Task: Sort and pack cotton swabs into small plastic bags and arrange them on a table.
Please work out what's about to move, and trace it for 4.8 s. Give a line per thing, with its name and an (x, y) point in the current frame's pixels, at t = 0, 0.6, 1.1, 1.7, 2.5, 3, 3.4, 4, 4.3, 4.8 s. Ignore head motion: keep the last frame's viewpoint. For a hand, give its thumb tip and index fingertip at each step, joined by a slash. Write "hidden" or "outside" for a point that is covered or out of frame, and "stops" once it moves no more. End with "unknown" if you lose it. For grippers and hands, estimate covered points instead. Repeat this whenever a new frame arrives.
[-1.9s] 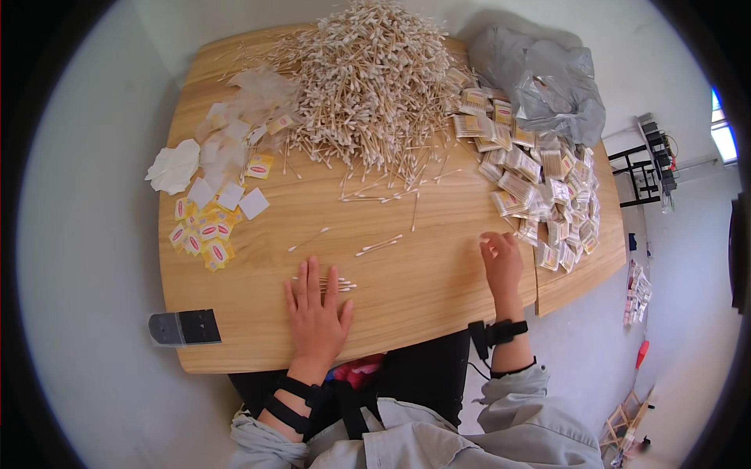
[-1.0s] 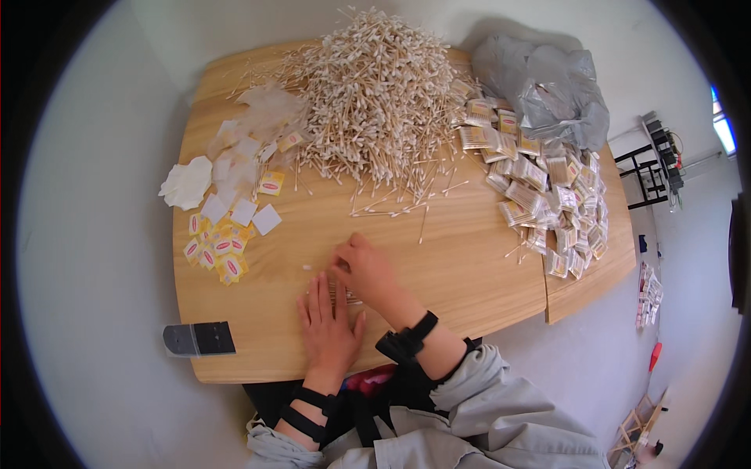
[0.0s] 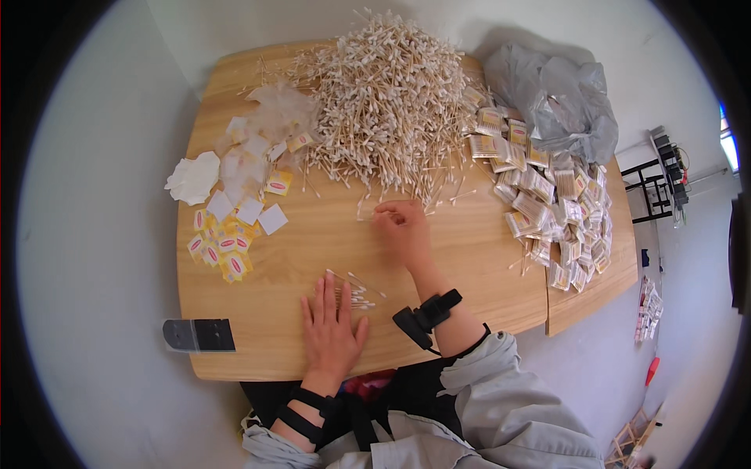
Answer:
right hand: (376, 219)/(377, 209) (499, 267)/(503, 257) (381, 251)/(381, 242) (405, 235)/(405, 226) (370, 231)/(373, 223) (354, 258)/(351, 250) (400, 273)/(395, 257) (399, 289)/(394, 267) (390, 281)/(384, 259) (370, 284)/(369, 262)

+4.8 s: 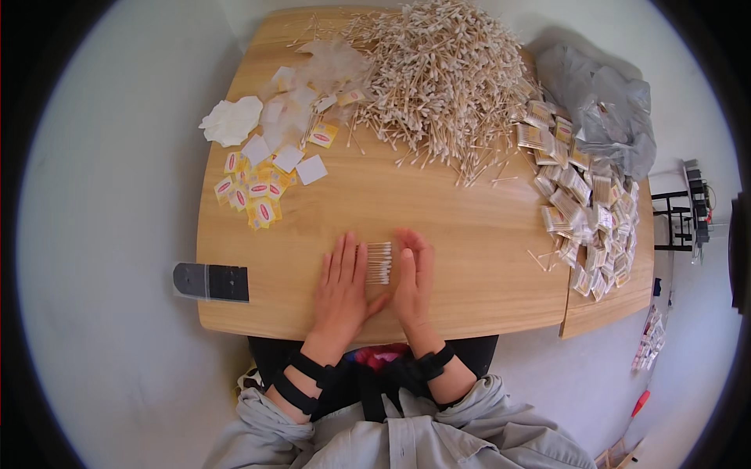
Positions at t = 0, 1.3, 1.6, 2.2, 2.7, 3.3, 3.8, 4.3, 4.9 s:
row of cotton swabs: (372, 263) (374, 266) (375, 269) (375, 270) (374, 270) (315, 273) (272, 277) (253, 281) (253, 281)
few loose cotton swabs: hidden hidden (382, 248) (385, 224) (388, 223) (394, 205) (400, 207) stops
right hand: (408, 252)/(409, 230) (396, 250)/(398, 231) (387, 250)/(388, 243) (397, 244)/(401, 236) (396, 247)/(385, 236) (402, 222)/(401, 209) (299, 250)/(292, 222) (392, 299)/(383, 288) (400, 347)/(394, 330)

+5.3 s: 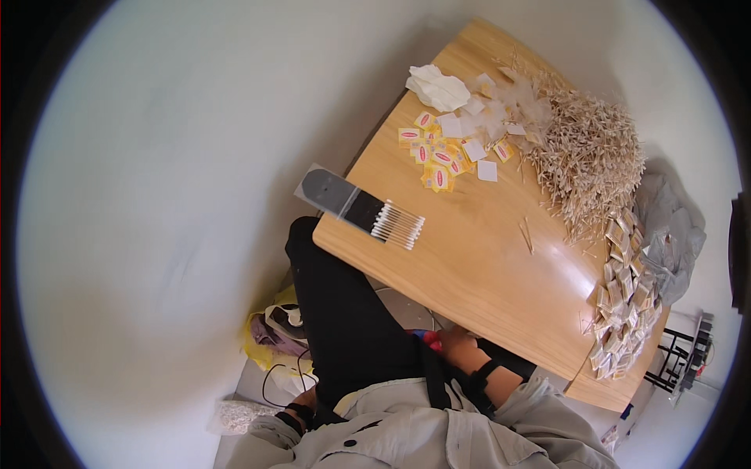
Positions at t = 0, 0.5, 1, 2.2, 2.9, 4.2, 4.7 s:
row of cotton swabs: (398, 225) (398, 225) (398, 225) (392, 227) (378, 213) (370, 217) (368, 216)
left hand: (387, 335)/(397, 341) (321, 382)/(330, 385) (261, 302)/(266, 303) (392, 270)/(392, 210) (383, 253)/(384, 200) (348, 224)/(344, 185) (346, 212)/(340, 203)
right hand: (438, 345)/(442, 336) (417, 340)/(423, 338) (435, 320)/(441, 320) (471, 233)/(477, 226) (399, 202)/(407, 182) (397, 202)/(407, 178) (394, 201)/(402, 177)

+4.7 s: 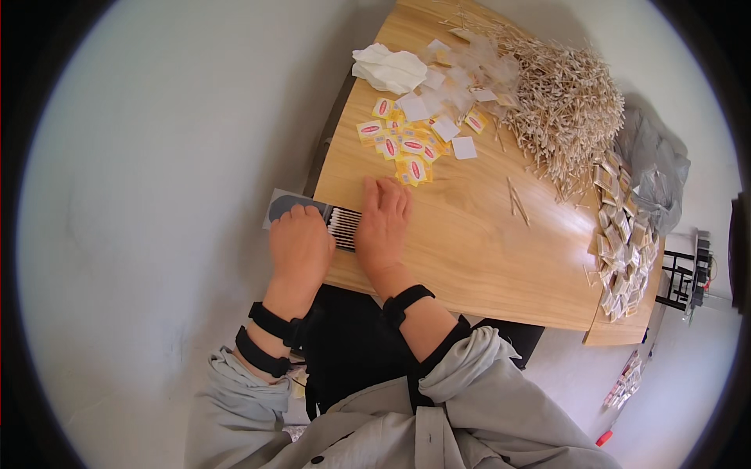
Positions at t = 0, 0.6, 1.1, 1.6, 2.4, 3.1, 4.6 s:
row of cotton swabs: (345, 229) (331, 226) (328, 225) (318, 223) (312, 224) (318, 223) (311, 220)
yellow label card: (414, 170) (414, 170) (414, 170) (414, 170) (414, 170) (417, 172) (318, 221)
left hand: (320, 232)/(312, 225) (317, 228)/(310, 229) (282, 193)/(282, 198) (294, 194)/(298, 201) (296, 194)/(301, 204) (260, 221)/(273, 222) (292, 196)/(295, 201)
right hand: (369, 206)/(371, 177) (351, 202)/(353, 174) (351, 202)/(350, 174) (348, 203)/(355, 174) (334, 213)/(349, 188) (410, 177)/(428, 167) (326, 224)/(338, 206)

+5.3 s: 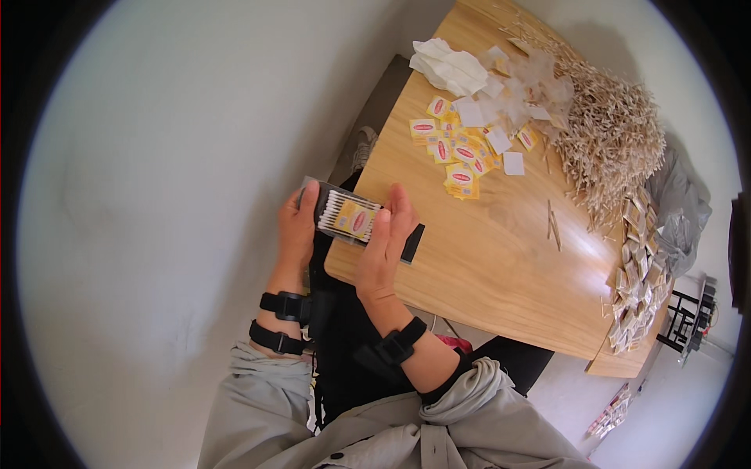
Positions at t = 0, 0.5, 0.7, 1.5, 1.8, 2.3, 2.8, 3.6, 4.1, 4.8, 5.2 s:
small clear plastic bag: (331, 210) (326, 213) (347, 213) stops
few loose cotton swabs: (553, 224) (553, 224) (553, 224) (515, 261) (517, 263) (511, 258) (512, 259) (510, 261) hidden hidden hidden
bunch of cotton swabs: hidden hidden hidden (590, 216) (580, 228) (530, 236) (547, 230) (521, 245) (520, 254) stops
left hand: (315, 185)/(323, 192) (290, 195)/(297, 198) (291, 223)/(274, 208) (490, 278)/(504, 239) (489, 278)/(503, 241) (495, 276)/(510, 238) (497, 278)/(511, 240) (497, 279)/(509, 232) stops
right hand: (383, 211)/(399, 186) (402, 217)/(430, 195) (540, 236)/(567, 236) (586, 222)/(602, 230) (573, 224)/(578, 227) (524, 244)/(541, 235) (532, 232)/(548, 222) (520, 253)/(528, 242) (538, 237)/(542, 233) (526, 240)/(529, 228) (521, 272)/(534, 262)

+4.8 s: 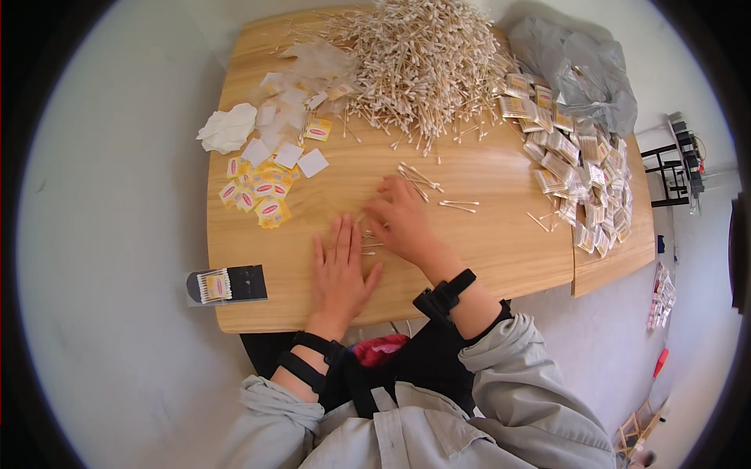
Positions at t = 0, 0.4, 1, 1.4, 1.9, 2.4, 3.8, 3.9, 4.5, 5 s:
right hand: (378, 216)/(371, 205) (395, 248)/(400, 231) (384, 248)/(388, 240) (383, 243)/(388, 237) (420, 230)/(423, 211) (409, 224)/(400, 206) (412, 196)/(411, 187) (398, 202)/(397, 194) (422, 202)/(428, 188) (389, 235)/(392, 228)

